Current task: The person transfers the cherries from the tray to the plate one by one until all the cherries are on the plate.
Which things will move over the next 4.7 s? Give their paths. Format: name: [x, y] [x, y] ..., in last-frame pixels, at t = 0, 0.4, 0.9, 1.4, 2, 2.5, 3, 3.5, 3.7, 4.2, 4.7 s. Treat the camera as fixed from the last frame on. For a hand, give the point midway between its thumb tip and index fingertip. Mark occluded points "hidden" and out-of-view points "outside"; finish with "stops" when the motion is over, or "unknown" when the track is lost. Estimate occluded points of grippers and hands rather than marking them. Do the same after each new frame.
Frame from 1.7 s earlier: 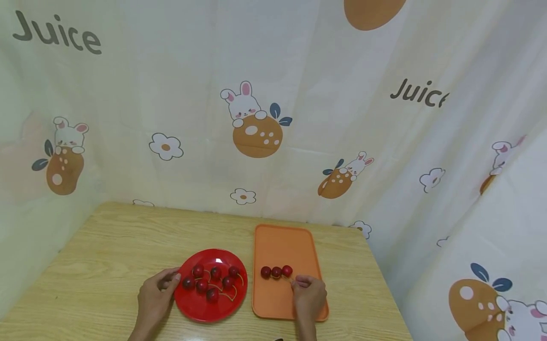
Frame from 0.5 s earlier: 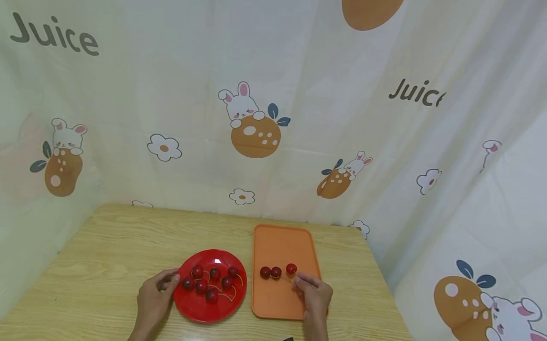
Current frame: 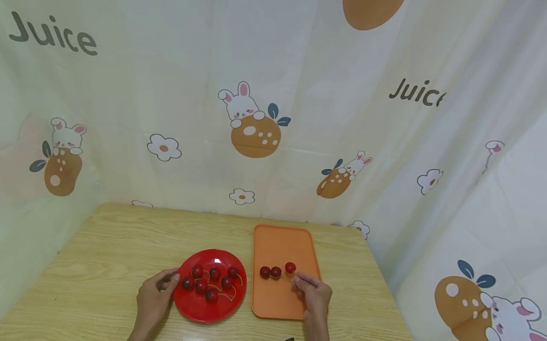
bright red cherry: [291, 267] [288, 266] [284, 265] [278, 264] [273, 263] [267, 263] [263, 265] [261, 266] [260, 266] [255, 266] [249, 266]
right hand: [304, 271] [303, 270] [300, 270] [294, 269] [288, 268] [283, 268] [280, 270] [277, 270] [278, 271] [272, 269] [267, 270]

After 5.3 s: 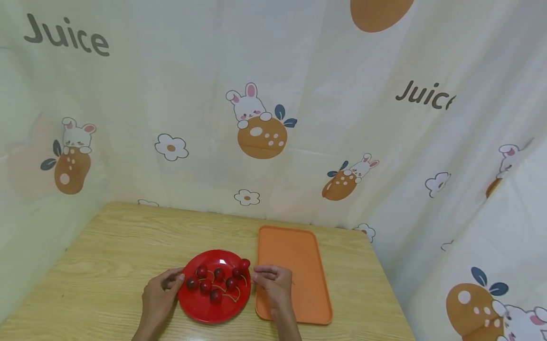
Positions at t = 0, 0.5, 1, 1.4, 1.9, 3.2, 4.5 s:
bright red cherry: [244, 264] [240, 265] [235, 264] [232, 263] [228, 264] stops
right hand: [264, 268] [258, 268] [254, 267] [251, 266] [246, 265] [241, 271] [269, 265]

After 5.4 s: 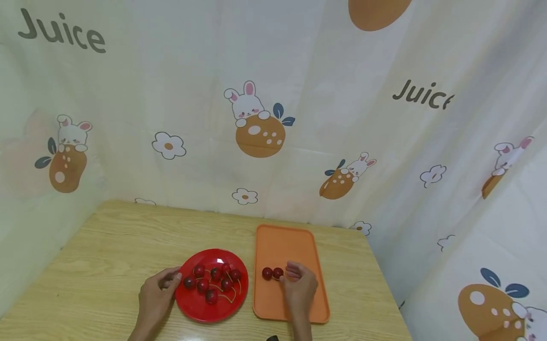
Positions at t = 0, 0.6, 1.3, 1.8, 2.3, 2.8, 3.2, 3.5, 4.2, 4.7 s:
dark red cherry: [278, 273] [278, 273] [279, 273] [279, 272] [279, 271] [281, 270] [281, 267] [281, 264] [278, 260] [274, 259]
right hand: [292, 266] [297, 271] [300, 276] [300, 275] [300, 274] [300, 273] [300, 270] [301, 267] [298, 265] [293, 264]

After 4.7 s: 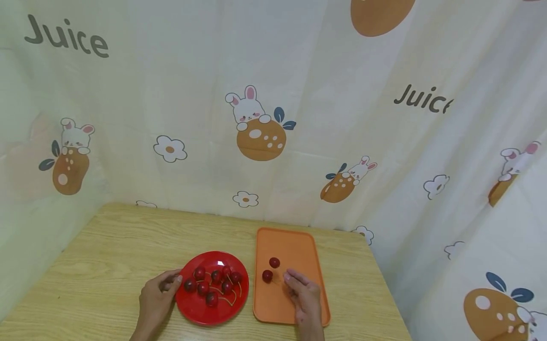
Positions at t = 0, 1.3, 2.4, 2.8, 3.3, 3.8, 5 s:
dark red cherry: [274, 262] [263, 262] [244, 261] [237, 261] [231, 262] [226, 262] [221, 261]
right hand: [294, 267] [283, 266] [267, 264] [260, 264] [254, 263] [248, 261] [241, 260]

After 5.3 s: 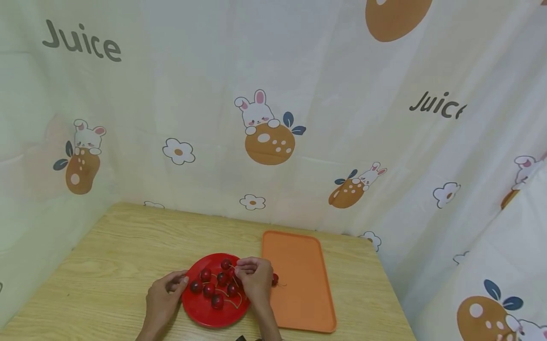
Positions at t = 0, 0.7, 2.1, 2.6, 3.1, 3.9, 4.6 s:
right hand: [247, 263] [241, 267] [247, 263] [261, 262] [273, 262] [294, 265] [298, 274]

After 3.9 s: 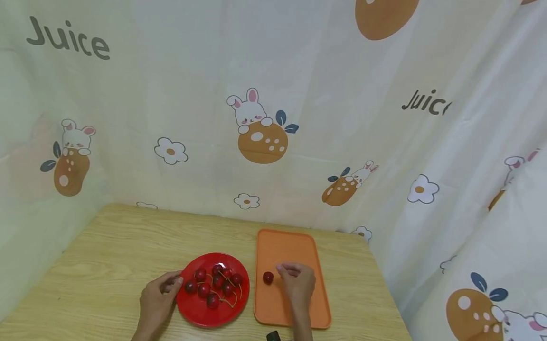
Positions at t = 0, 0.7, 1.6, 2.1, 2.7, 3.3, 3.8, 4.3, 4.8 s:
dark red cherry: [268, 278] [268, 278] [268, 279] [268, 279] [268, 277] [269, 275] [266, 271] [260, 271] [256, 269]
right hand: [289, 262] [292, 271] [290, 278] [290, 276] [290, 274] [287, 270] [286, 268] [281, 268] [279, 268]

